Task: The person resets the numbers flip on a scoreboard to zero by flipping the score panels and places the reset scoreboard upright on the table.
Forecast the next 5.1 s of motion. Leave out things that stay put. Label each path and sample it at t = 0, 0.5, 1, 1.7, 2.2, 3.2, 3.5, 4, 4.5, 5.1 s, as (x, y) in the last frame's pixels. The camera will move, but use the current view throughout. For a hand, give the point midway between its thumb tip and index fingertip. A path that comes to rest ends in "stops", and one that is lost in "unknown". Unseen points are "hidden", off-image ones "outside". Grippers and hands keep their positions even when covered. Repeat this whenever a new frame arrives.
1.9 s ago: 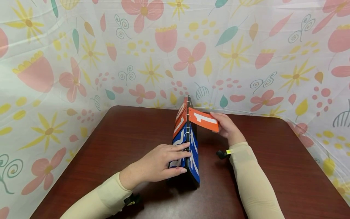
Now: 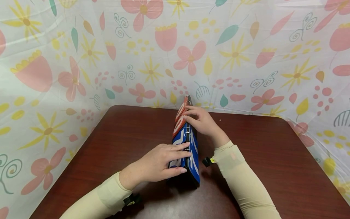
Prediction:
orange number card (1/0): (180, 119) (178, 125) (176, 128) stops
blue number card (7/6): (194, 146) (194, 146) (194, 146) (194, 146) (194, 146) (199, 144) (200, 143) (200, 143) (208, 135) (204, 123)
left hand: (194, 162) (194, 162) (194, 162) (195, 172) stops
right hand: (189, 116) (189, 116) (190, 115) (204, 133) (200, 142) (207, 142) (207, 141) (209, 138) (219, 124) (221, 108)

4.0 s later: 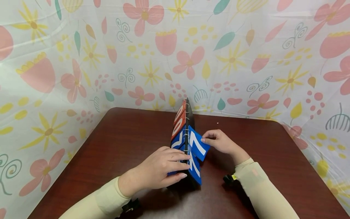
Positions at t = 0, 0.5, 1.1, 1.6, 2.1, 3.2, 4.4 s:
blue number card (7/6): (199, 144) (207, 136) (203, 124) (185, 119) (173, 118) (166, 125) (167, 136)
right hand: (207, 140) (217, 126) (218, 110) (194, 114) (184, 127) (183, 134) (183, 137)

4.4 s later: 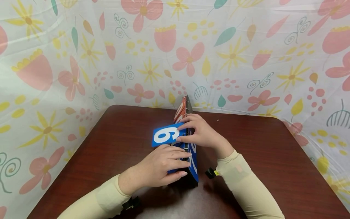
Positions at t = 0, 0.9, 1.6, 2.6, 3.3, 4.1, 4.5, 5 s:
blue number card (7/6): (167, 134) (177, 141) stops
blue number card (6/5): (193, 149) (193, 149) (192, 145) (198, 142) (199, 141) (202, 139) (202, 139) (206, 136)
right hand: (183, 135) (197, 128) (198, 137) (204, 136) (204, 132) (209, 134) (209, 134) (215, 127)

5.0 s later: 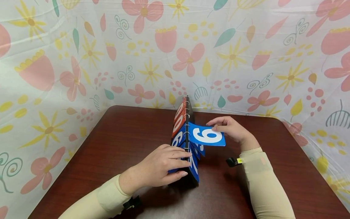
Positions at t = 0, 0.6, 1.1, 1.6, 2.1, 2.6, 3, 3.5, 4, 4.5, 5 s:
blue number card (6/5): (207, 135) (208, 124) (196, 117) (184, 114) (170, 119) (165, 123) (166, 130) (177, 140) stops
right hand: (215, 127) (221, 113) (206, 110) (189, 122) (186, 129) (185, 131) (184, 134) (185, 136) (190, 127) (198, 137) (198, 138)

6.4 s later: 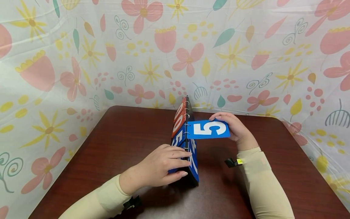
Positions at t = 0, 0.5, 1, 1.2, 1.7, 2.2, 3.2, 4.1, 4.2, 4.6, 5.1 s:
blue number card (5/4): (208, 129) (202, 120) (193, 115) (191, 114) (175, 114) (165, 125) (178, 140) stops
blue number card (4/3): (193, 146) (193, 146) (193, 146) (193, 146) (193, 146) (193, 146) (193, 146) (200, 141) stops
right hand: (218, 117) (216, 109) (193, 124) (190, 123) (186, 125) (184, 131) (185, 134) (201, 137) stops

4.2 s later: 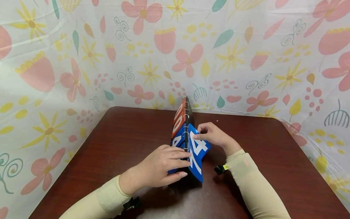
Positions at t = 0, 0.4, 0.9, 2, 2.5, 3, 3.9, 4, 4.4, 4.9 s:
blue number card (4/3): (199, 141) (200, 141) (200, 141) (207, 132) (208, 129) (208, 126) (191, 116) (193, 117) (173, 116) (165, 123)
right hand: (202, 137) (203, 135) (202, 136) (222, 125) (221, 121) (220, 115) (211, 107) (205, 110) (188, 125) (185, 132)

